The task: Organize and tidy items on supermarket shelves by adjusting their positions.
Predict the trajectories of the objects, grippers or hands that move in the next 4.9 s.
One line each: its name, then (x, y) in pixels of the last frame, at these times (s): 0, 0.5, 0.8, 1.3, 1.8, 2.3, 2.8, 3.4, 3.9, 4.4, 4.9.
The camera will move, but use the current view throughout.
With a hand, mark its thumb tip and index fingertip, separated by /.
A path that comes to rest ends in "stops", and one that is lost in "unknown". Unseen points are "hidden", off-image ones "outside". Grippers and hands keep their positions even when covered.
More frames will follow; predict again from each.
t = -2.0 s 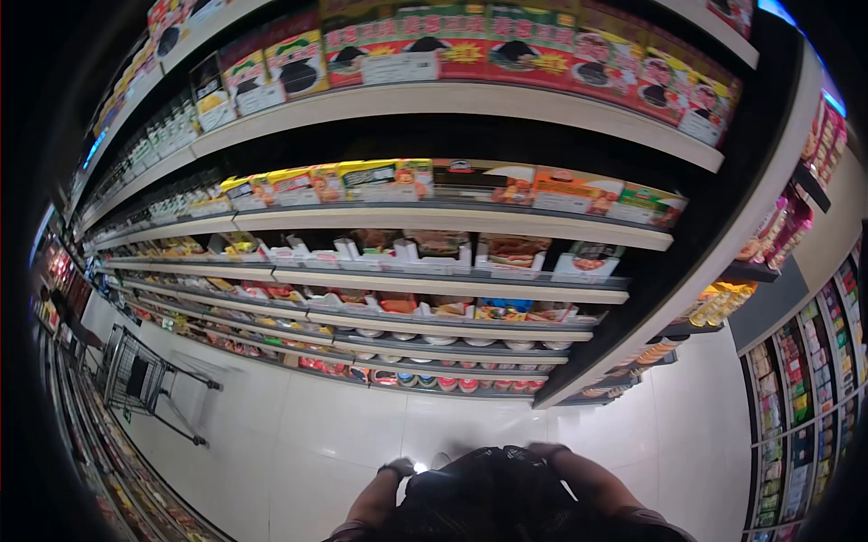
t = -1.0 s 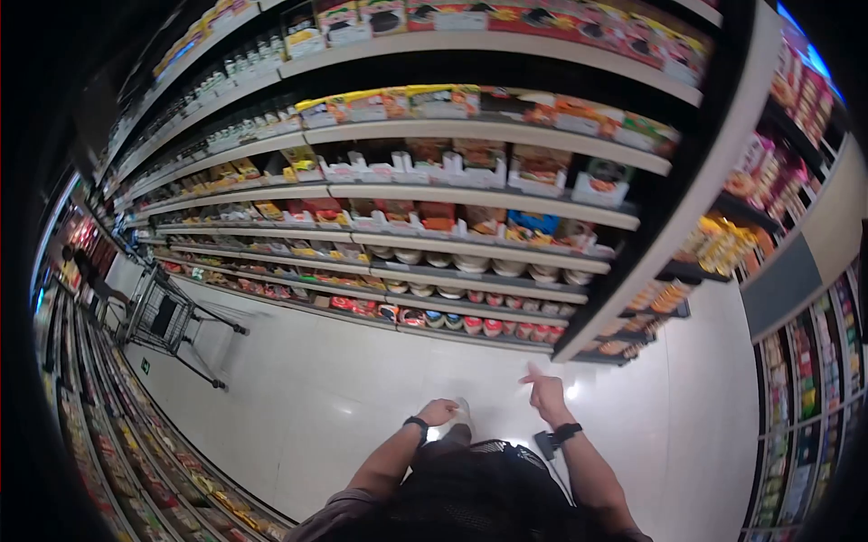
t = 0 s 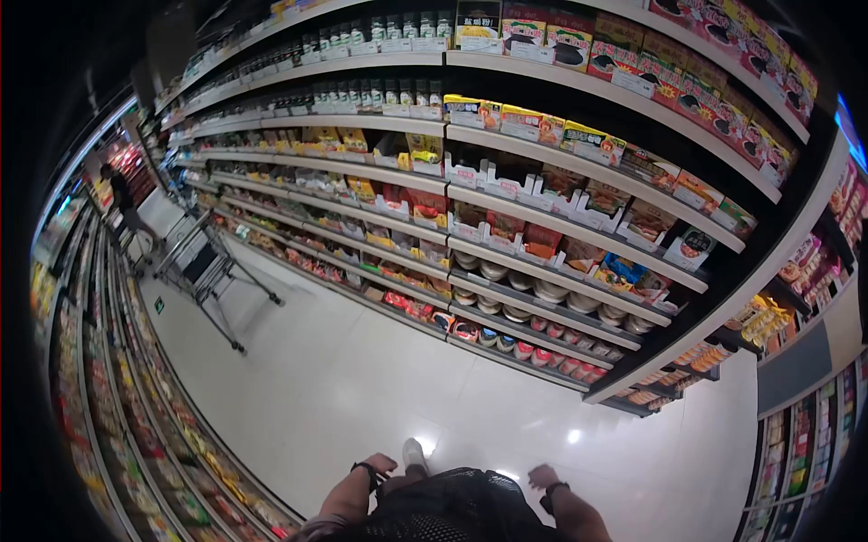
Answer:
red and cream black pepper packet: hidden hidden hidden hidden hidden (514, 175) (504, 171) (498, 191) (492, 209) stops
left hand: (398, 464)/(397, 463) (401, 323)/(403, 325) (474, 193)/(476, 174) (509, 168)/(508, 165) (513, 163)/(516, 161) (504, 166)/(505, 167) (477, 162)/(486, 156) (474, 182)/(478, 183) (469, 203)/(476, 217) (470, 207)/(476, 229) (470, 208)/(474, 221)
right hand: (526, 478)/(527, 484) (444, 387)/(442, 388) (463, 317)/(459, 319) (503, 197)/(508, 177) (500, 187)/(509, 171) (500, 188)/(508, 173) (499, 195)/(506, 183) (503, 206)/(500, 210) (500, 216)/(495, 224) stops

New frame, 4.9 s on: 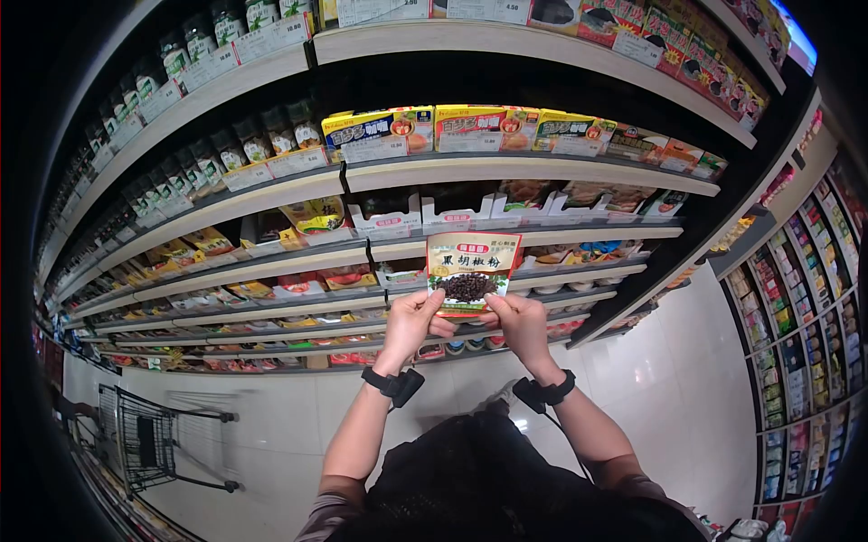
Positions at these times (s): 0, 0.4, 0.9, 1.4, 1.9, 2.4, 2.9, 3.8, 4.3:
red and cream black pepper packet: (471, 272) (469, 273) (467, 274) (452, 270) (437, 286) (459, 249) (459, 219) (457, 198) (460, 195)
left hand: (440, 291)/(450, 303) (438, 293)/(444, 303) (438, 301)/(439, 299) (436, 303)/(444, 300) (436, 310)/(438, 303) (434, 283)/(430, 278) (430, 218)/(434, 191) (438, 199)/(430, 190) (437, 189)/(433, 183)
right hand: (491, 298)/(486, 305) (485, 301)/(478, 310) (484, 304)/(468, 314) (481, 300)/(478, 300) (486, 310)/(482, 303) (489, 278)/(490, 273) (479, 211)/(483, 191) (490, 206)/(487, 194) (477, 196)/(480, 193)

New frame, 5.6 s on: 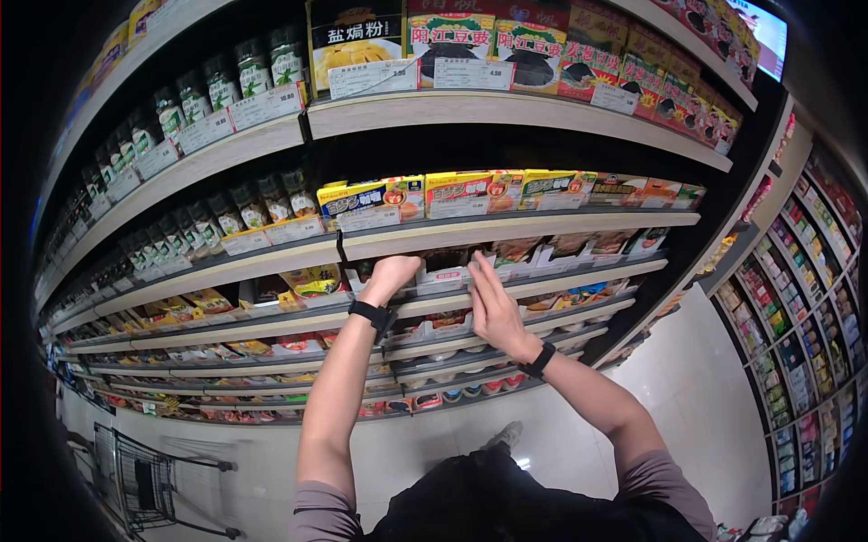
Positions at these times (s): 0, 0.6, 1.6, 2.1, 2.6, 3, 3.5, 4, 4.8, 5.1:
red and cream black pepper packet: hidden hidden hidden hidden (378, 274) (381, 270) (379, 286) (379, 290) (358, 277) (388, 315)
left hand: (418, 253)/(416, 247) (403, 321)/(402, 301) (393, 220)/(395, 206) (373, 263)/(372, 255) (358, 310)/(365, 283) (366, 278)/(365, 266) (347, 304)/(357, 289) (351, 297)/(361, 286) (305, 267)/(326, 260) (348, 299)/(362, 289)
right hand: (478, 295)/(474, 271) (472, 378)/(461, 371) (446, 410)/(432, 406) (402, 318)/(391, 311) (403, 310)/(394, 295) (397, 307)/(391, 284) (403, 304)/(402, 287) (398, 300)/(408, 284) (416, 313)/(420, 293) (418, 345)/(411, 341)

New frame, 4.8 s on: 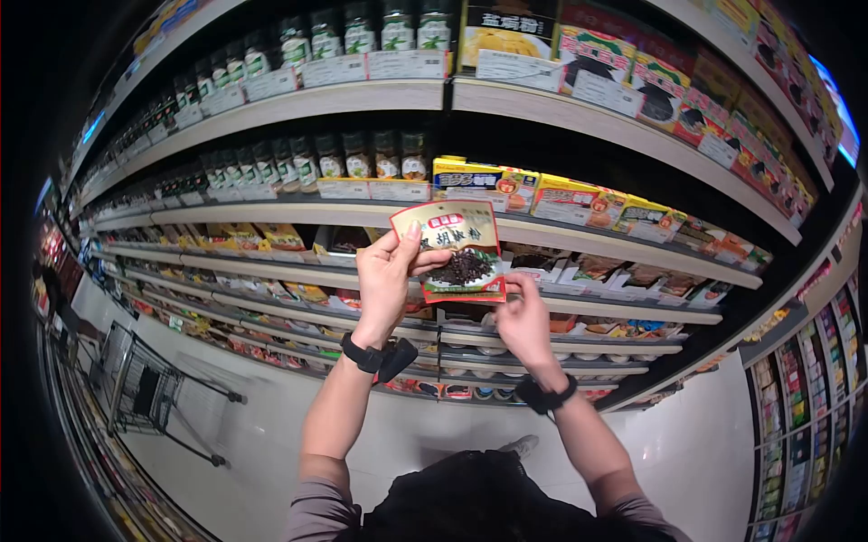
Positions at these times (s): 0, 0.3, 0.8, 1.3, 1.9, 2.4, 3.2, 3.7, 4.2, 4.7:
red and cream black pepper packet: (456, 251) (475, 294) (506, 330) (501, 404) (488, 423) (507, 371) (494, 341) (504, 352) (481, 346) (504, 344)
left hand: (413, 226)/(432, 226) (445, 268)/(457, 263) (466, 354)/(466, 360) (469, 379)/(475, 362) (468, 389)/(475, 380) (461, 381)/(466, 378) (460, 355)/(470, 347) (459, 365)/(459, 345) (460, 364)/(470, 359) (474, 362)/(479, 361)
right hand: (498, 300)/(505, 283) (494, 331)/(486, 326) (509, 354)/(509, 341) (520, 388)/(517, 366) (516, 403)/(512, 385) (519, 389)/(511, 386) (522, 371)/(518, 367) (515, 376)/(509, 373) (508, 378)/(509, 382) (516, 376)/(517, 373)

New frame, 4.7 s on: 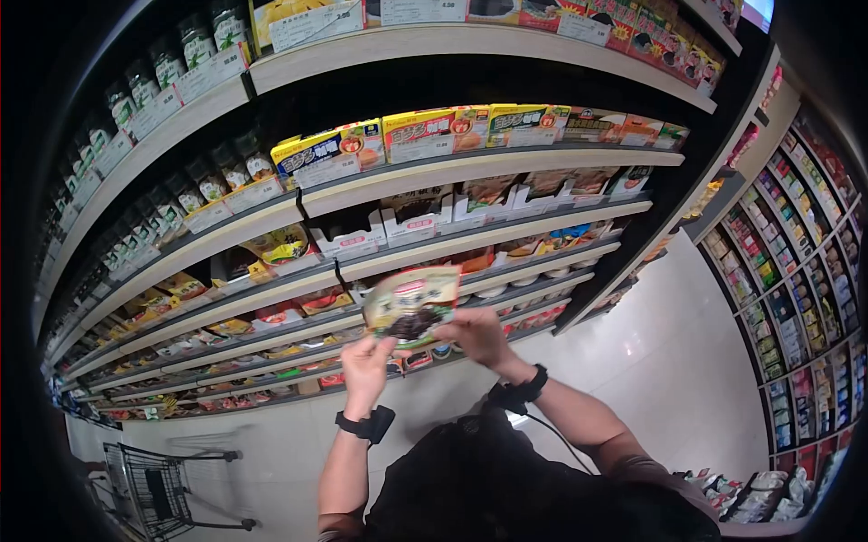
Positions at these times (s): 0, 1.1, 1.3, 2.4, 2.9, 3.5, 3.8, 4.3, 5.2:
red and cream black pepper packet: (411, 306) (351, 252) (339, 240) (344, 225) stops
left hand: (390, 336)/(396, 332) (324, 267)/(313, 226) (319, 262)/(313, 234) (318, 233)/(322, 243) (322, 224)/(324, 248) (326, 221)/(331, 251) (325, 221)/(322, 225) (355, 347)/(356, 340) (311, 417)/(308, 406)
right hand: (436, 335)/(437, 331) (386, 240)/(371, 225) (384, 224)/(369, 212) (359, 217)/(360, 220) (356, 213)/(361, 222) (357, 267)/(356, 224) (361, 270)/(349, 237) (390, 318)/(375, 301) (441, 432)/(436, 424)

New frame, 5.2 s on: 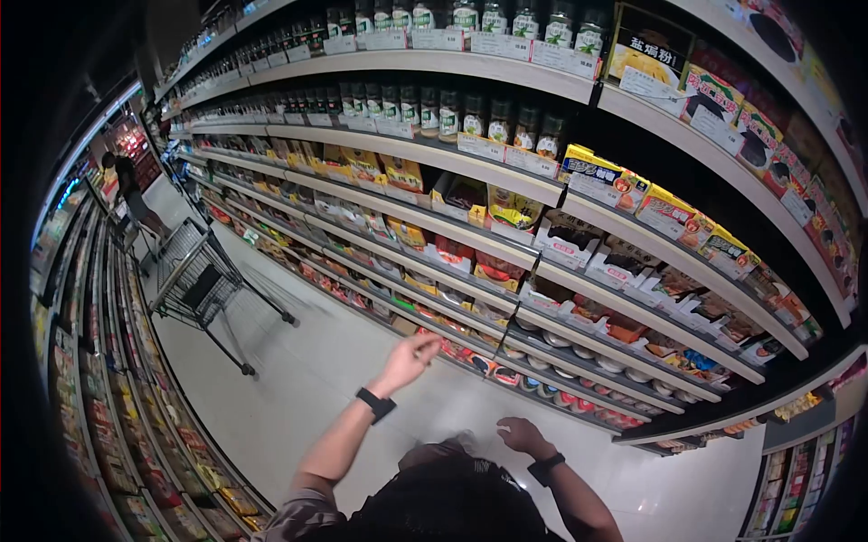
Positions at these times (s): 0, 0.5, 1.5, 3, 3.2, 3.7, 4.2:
yellow seasoning packet: hidden hidden hidden (407, 295) (413, 291) (366, 343) (354, 341)
left hand: (437, 342)/(440, 334) (445, 193)/(450, 186) (457, 170)/(466, 167) (391, 298)/(397, 302) (393, 296)/(398, 300) (362, 326)/(369, 306) (354, 316)/(359, 299)
right hand: (500, 433)/(499, 425) (486, 477)/(492, 471) (435, 377)/(441, 368) (408, 320)/(407, 326) (403, 315)/(404, 320) (393, 335)/(396, 315) (380, 324)/(376, 310)

